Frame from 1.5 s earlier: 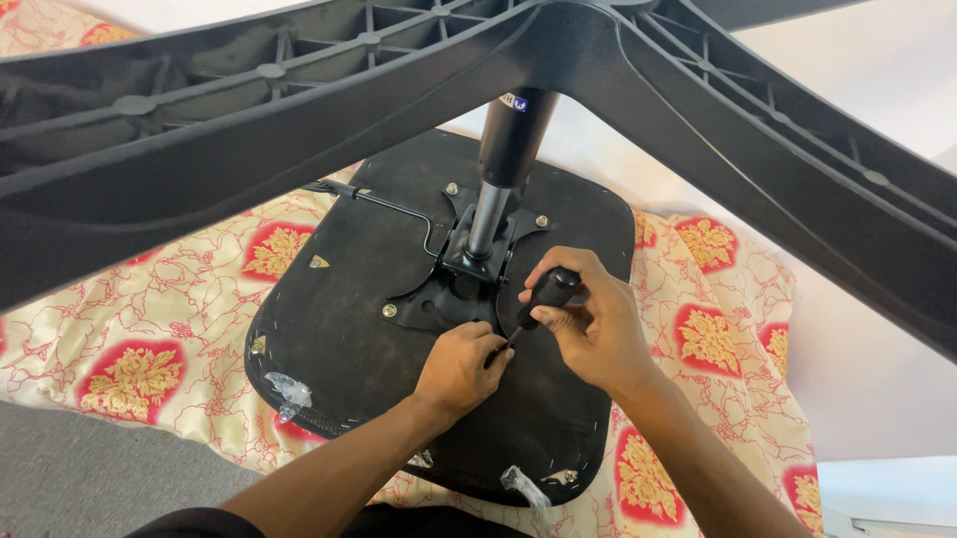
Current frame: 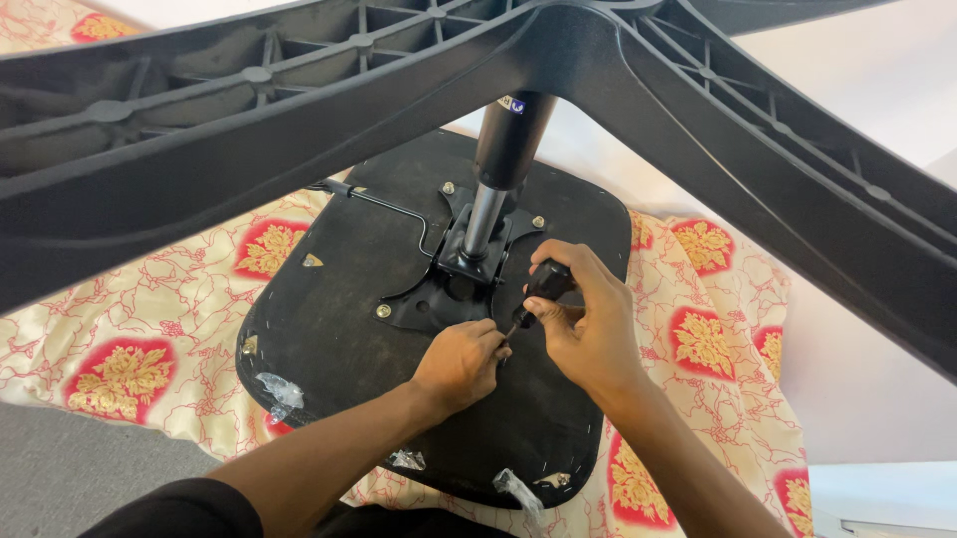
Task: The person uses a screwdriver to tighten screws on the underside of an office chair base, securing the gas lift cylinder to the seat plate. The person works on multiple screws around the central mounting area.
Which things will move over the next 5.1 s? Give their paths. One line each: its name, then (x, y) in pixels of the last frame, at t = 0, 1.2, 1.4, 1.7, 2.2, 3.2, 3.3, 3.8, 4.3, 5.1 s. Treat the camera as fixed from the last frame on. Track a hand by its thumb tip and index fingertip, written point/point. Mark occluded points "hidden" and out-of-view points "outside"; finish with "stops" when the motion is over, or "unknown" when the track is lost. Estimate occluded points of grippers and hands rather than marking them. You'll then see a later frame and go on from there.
black-handled screwdriver: (540, 293) (543, 297) (542, 300) (541, 300) (546, 298) (579, 360) (571, 359) (596, 354) (646, 330) (678, 287)
black five-legged chair base: (576, 22) (576, 22) (576, 22) (576, 22) (576, 22) (576, 22) (576, 22) (576, 22) outside outside
left hand: (508, 349)/(500, 353) (508, 351)/(498, 354) (508, 353)/(497, 354) (511, 356)/(494, 355) (512, 354)/(498, 354) (499, 347)/(497, 348) (504, 348)/(498, 348) (523, 351)/(518, 345) (556, 333)/(548, 329) (574, 319)/(566, 312)
right hand: (520, 297)/(533, 256) (532, 310)/(542, 263) (525, 307)/(542, 265) (524, 305)/(543, 263) (520, 302)/(546, 261) (532, 324)/(658, 267) (525, 321)/(638, 257) (560, 303)/(687, 247) (604, 278)/(764, 228) (654, 236)/(835, 197)

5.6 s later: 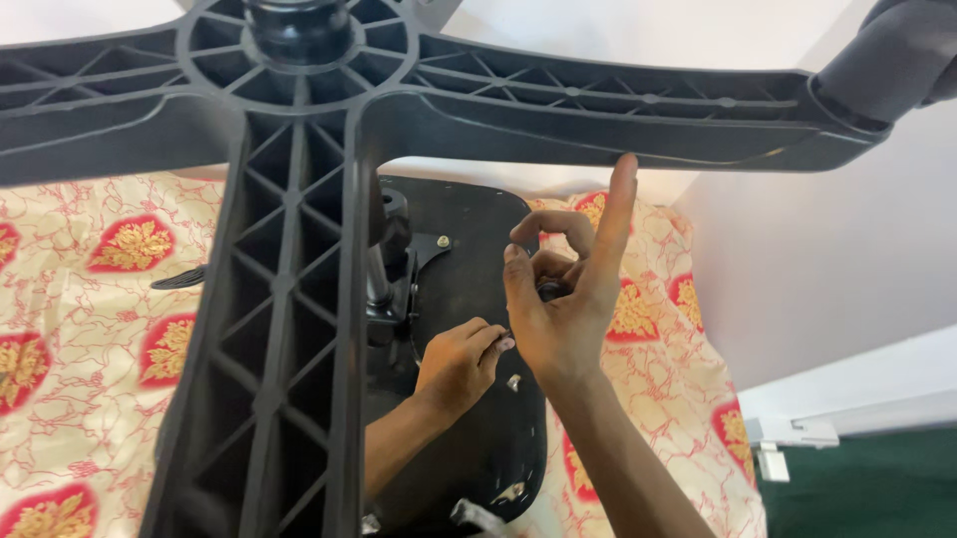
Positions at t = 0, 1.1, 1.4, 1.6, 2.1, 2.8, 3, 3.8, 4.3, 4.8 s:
black-handled screwdriver: (552, 290) (510, 236) (479, 214) (476, 213) (467, 163) (447, 161) (447, 157) (448, 146) (445, 142) (438, 150)
black five-legged chair base: (299, 63) (179, 111) stops
silver screw: (443, 241) (443, 241) (443, 241) (443, 241) (431, 230) (433, 226) (434, 225) (430, 220) stops
left hand: (508, 340)/(503, 336) (473, 284)/(469, 282) (455, 268)/(453, 275) (452, 260)/(449, 268) (440, 237)/(425, 225) (442, 229)/(436, 231) (444, 235)/(429, 219) (436, 231)/(423, 214) stops
right hand: (519, 255)/(635, 174) (474, 202)/(526, 130) (466, 220)/(475, 178) (478, 231)/(476, 179) (462, 174)/(474, 114) (439, 174)/(440, 114) (438, 170)/(442, 115) (440, 163)/(436, 104) (434, 155)/(434, 100) (429, 163)/(422, 104)

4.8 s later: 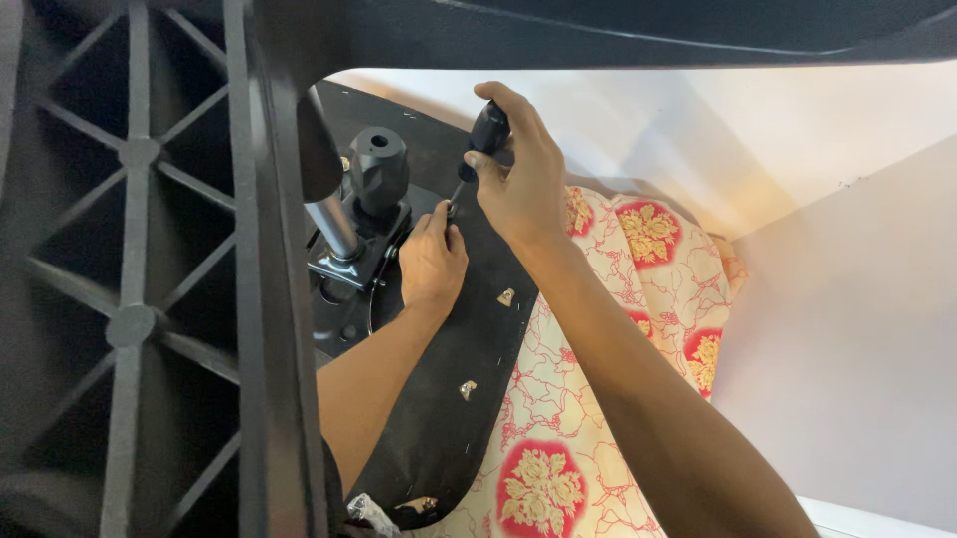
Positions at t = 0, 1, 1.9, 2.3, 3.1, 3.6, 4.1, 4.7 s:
left hand: (453, 225)/(445, 203) (464, 204)/(451, 202) (465, 207)/(450, 187) (454, 219)/(454, 206) (462, 211)/(456, 208) (453, 217)/(455, 207) (463, 210)/(452, 200) (452, 217)/(455, 205)
right hand: (467, 155)/(478, 87) (443, 151)/(474, 98) (438, 142)/(465, 105) (436, 144)/(448, 101) (457, 142)/(493, 109) (468, 139)/(480, 90) (446, 154)/(476, 117) (458, 155)/(474, 103)

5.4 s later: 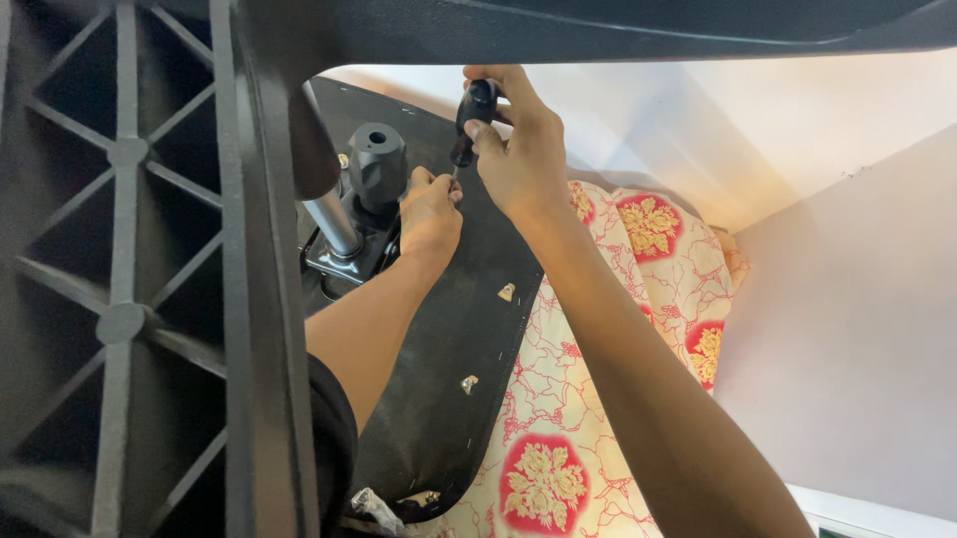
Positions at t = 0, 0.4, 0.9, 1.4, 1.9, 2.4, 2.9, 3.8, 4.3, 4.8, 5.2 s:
black-handled screwdriver: (473, 120) (480, 119) (491, 125) (496, 131) (473, 124) (480, 131) (469, 129) (476, 125) (473, 123) (477, 119) (484, 125)
right hand: (471, 122)/(472, 71) (458, 119)/(481, 83) (459, 111)/(514, 108) (456, 109)/(499, 99) (438, 139)/(471, 94) (446, 127)/(480, 99) (438, 149)/(468, 107) (445, 137)/(482, 89) (445, 139)/(467, 82) (453, 134)/(481, 90) (447, 133)/(491, 105)

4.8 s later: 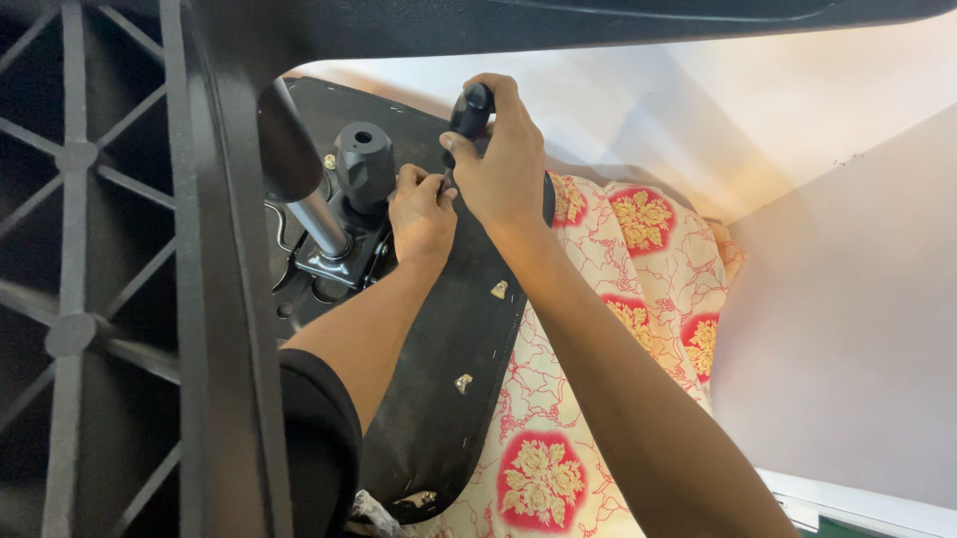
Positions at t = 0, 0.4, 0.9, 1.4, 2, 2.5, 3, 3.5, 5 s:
left hand: (449, 192)/(445, 188) (444, 190)/(442, 189) (441, 207)/(439, 196) (442, 201)/(436, 201) (437, 209)/(438, 203) (440, 204)/(435, 201) (439, 204)/(435, 202) (437, 204)/(435, 201) (434, 210)/(434, 198)
right hand: (445, 135)/(471, 90) (439, 135)/(483, 105) (447, 137)/(472, 85) (439, 132)/(475, 70) (443, 129)/(462, 76) (444, 126)/(490, 81) (457, 128)/(478, 72) (447, 130)/(480, 73) (438, 134)/(470, 76)

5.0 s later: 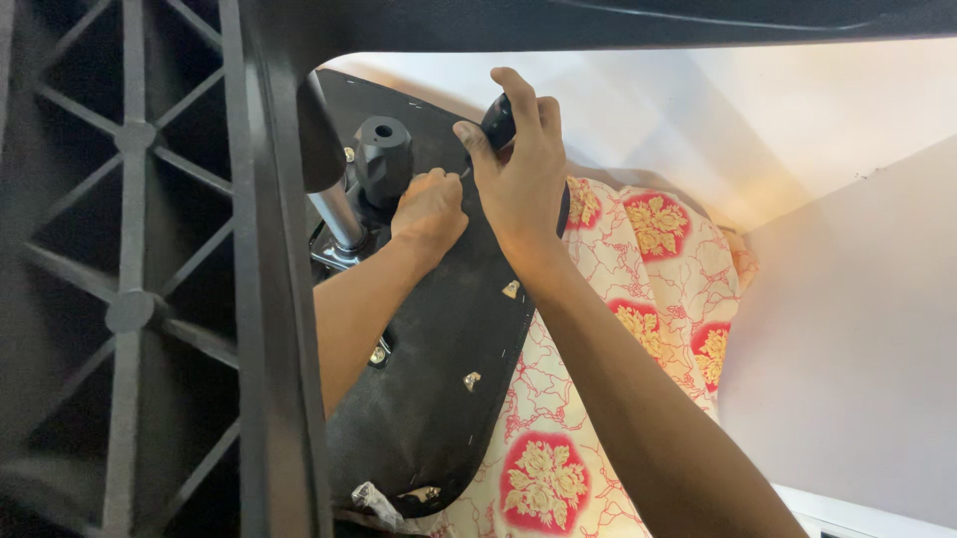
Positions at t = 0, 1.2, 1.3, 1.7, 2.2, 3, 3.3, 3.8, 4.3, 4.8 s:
black-handled screwdriver: (495, 127) (502, 132) (501, 132) (497, 132) (496, 135) (497, 132) (495, 131) (509, 137) (519, 125) (501, 129)
right hand: (465, 130)/(500, 75) (475, 125)/(511, 91) (471, 123)/(504, 97) (483, 142)/(507, 70) (453, 140)/(499, 95) (479, 149)/(503, 71) (473, 142)/(496, 89) (479, 140)/(511, 97) (495, 121)/(533, 83) (478, 135)/(510, 78)

